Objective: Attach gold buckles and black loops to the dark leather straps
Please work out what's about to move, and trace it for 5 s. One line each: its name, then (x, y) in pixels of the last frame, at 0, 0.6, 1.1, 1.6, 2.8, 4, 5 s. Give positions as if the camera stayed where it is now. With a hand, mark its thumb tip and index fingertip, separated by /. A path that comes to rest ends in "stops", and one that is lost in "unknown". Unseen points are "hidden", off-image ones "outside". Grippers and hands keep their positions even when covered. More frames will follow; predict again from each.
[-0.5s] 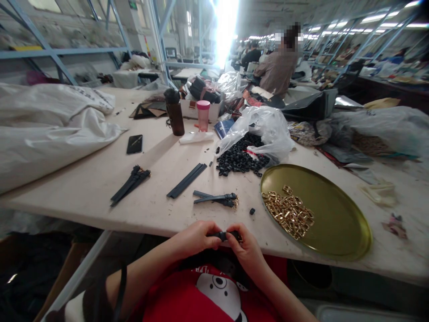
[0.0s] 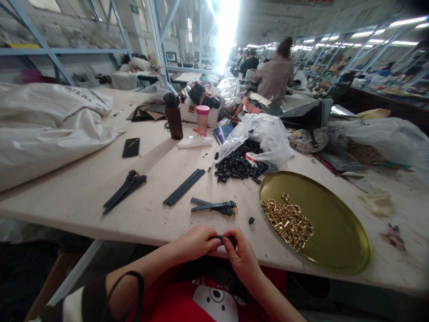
dark leather strap: (224, 239) (211, 209) stops
dark leather strap: (182, 186) (190, 178) (219, 223) (202, 214) (224, 235) (227, 215) (226, 225)
small black loop: hidden hidden hidden (222, 180) (231, 230) hidden hidden
gold buckle: hidden hidden hidden hidden hidden (255, 202) (236, 218)
left hand: (221, 241)/(215, 253) (187, 185)/(187, 184) (221, 225)/(222, 226) (209, 206)/(215, 202) (225, 239)/(230, 229) (240, 216)/(235, 218) (228, 226)/(226, 234)
right hand: (225, 238)/(225, 238) (224, 219)/(228, 213) (231, 205)/(228, 205) (222, 181)/(222, 182) (229, 232)/(230, 226) (257, 200)/(254, 198) (241, 218)/(240, 216)

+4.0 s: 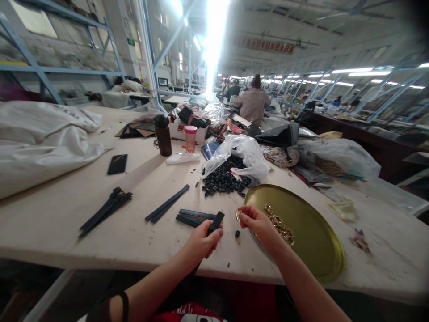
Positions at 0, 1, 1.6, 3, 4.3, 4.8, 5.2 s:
dark leather strap: (212, 229) (211, 237) (211, 250) (216, 253) (219, 241) (219, 243) (216, 253)
gold buckle: (238, 216) (221, 232) (219, 245) (214, 252) (212, 244) hidden hidden
left hand: (223, 230)/(220, 232) (213, 240)/(212, 250) (219, 251)/(218, 258) (218, 254)/(214, 265) (220, 249)/(212, 257) (221, 248)/(213, 255) (215, 258)/(212, 263)
right hand: (239, 213)/(238, 212) (225, 232)/(225, 230) (221, 242)/(224, 244) (223, 251)/(222, 253) (215, 246)/(220, 251) (217, 247)/(219, 256) (218, 251)/(219, 261)

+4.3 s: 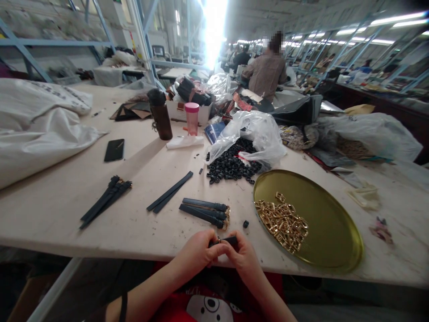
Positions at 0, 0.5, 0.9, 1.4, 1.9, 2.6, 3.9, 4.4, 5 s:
dark leather strap: (227, 241) (227, 242) (225, 247) (221, 244) (221, 230) (216, 240) (220, 247) (223, 256) (224, 270)
small black loop: (245, 224) (245, 224) (245, 224) (245, 224) (235, 226) (227, 239) hidden hidden hidden
left hand: (228, 246)/(218, 253) (228, 246)/(219, 252) (222, 258)/(218, 262) (221, 252)/(222, 252) (223, 233)/(221, 238) (218, 243)/(221, 237) (224, 253)/(222, 253) (224, 263)/(223, 258) (221, 280)/(220, 294)
right hand: (221, 242)/(227, 246) (224, 244)/(226, 252) (225, 251)/(226, 260) (246, 223)/(248, 227) (238, 226)/(237, 232) (234, 235)/(225, 237) (225, 246)/(226, 240) (227, 259)/(227, 259) (231, 268)/(224, 264)

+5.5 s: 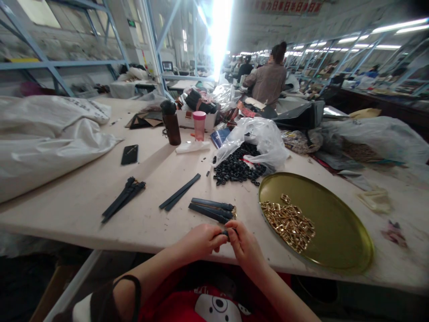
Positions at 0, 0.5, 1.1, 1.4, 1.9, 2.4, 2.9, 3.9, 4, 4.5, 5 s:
dark leather strap: (225, 233) (212, 216) (216, 217) (207, 212) stops
dark leather strap: (178, 192) (183, 187) (205, 212) (214, 229) (211, 213) (216, 235) (214, 244) (236, 226) (233, 222) (232, 227) (221, 236)
small black loop: hidden hidden hidden hidden (234, 176) (242, 191) (243, 215) hidden hidden hidden hidden
left hand: (227, 237)/(223, 248) (178, 193)/(175, 193) (201, 215)/(199, 215) (219, 201)/(214, 205) (219, 197)/(218, 203) (223, 220)/(229, 215) (231, 224)/(232, 228) (234, 224)/(235, 219) (233, 222)/(234, 223) (234, 229)/(232, 235) (235, 226)/(231, 233)
right hand: (231, 229)/(227, 228) (228, 206)/(227, 205) (234, 224)/(231, 225) (218, 240)/(221, 250) (235, 178)/(234, 179) (239, 193)/(243, 195) (246, 209)/(243, 214) (235, 227)/(235, 215) (243, 218)/(243, 209) (272, 200)/(273, 203) (235, 229)/(235, 229)

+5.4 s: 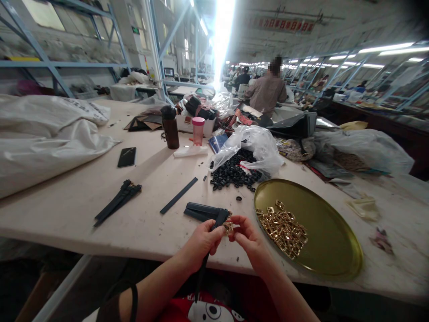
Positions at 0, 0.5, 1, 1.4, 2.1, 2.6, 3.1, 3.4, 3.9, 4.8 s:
dark leather strap: (214, 233) (216, 231) (218, 235) (218, 237) (220, 238) (223, 247) (228, 242) (228, 243) (226, 250) (219, 228)
gold buckle: (229, 228) (227, 232) (231, 241) (230, 242) (232, 244) (233, 241) (223, 242) (223, 243) (223, 249) (220, 224)
left hand: (227, 228)/(221, 233) (228, 233)/(223, 237) (226, 240)/(225, 243) (227, 242)/(225, 245) (227, 243)/(224, 246) (227, 249)/(227, 257) (229, 246)/(224, 252) (229, 249)/(225, 254) (224, 253)/(220, 257) (224, 229)/(220, 225)
right hand: (233, 233)/(231, 221) (227, 242)/(228, 221) (230, 248)/(227, 229) (227, 248)/(224, 239) (227, 249)/(225, 246) (236, 241)/(234, 237) (228, 243)/(226, 247) (232, 240)/(228, 247) (226, 249)/(227, 249) (230, 225)/(225, 230)

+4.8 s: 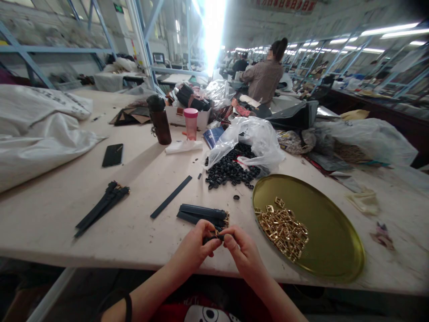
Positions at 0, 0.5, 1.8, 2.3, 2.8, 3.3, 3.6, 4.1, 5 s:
dark leather strap: (214, 238) (208, 234) (202, 276) (203, 265) (220, 277) outside (211, 310) (192, 233) (192, 233)
dark leather strap: (172, 197) (172, 197) (172, 197) (172, 197) (172, 197) (172, 197) (172, 197) (179, 193) (196, 236)
small black loop: (236, 198) (227, 209) (220, 249) hidden hidden hidden hidden hidden hidden
gold buckle: (216, 233) (223, 234) hidden (222, 251) hidden hidden hidden hidden hidden
left hand: (220, 239)/(216, 233) (212, 226)/(210, 230) (214, 255)/(210, 248) (216, 255)/(212, 252) (220, 267)/(222, 257) (221, 295)/(221, 283) (219, 275)/(215, 292) (172, 197)/(171, 198) (199, 231)/(206, 223)
right hand: (227, 236)/(221, 239) (226, 209)/(227, 213) (233, 243)/(219, 246) (218, 254)/(216, 256) (223, 253)/(223, 251) (226, 279)/(218, 279) (222, 265)/(214, 257) (229, 211)/(231, 208) (223, 198)/(221, 196)

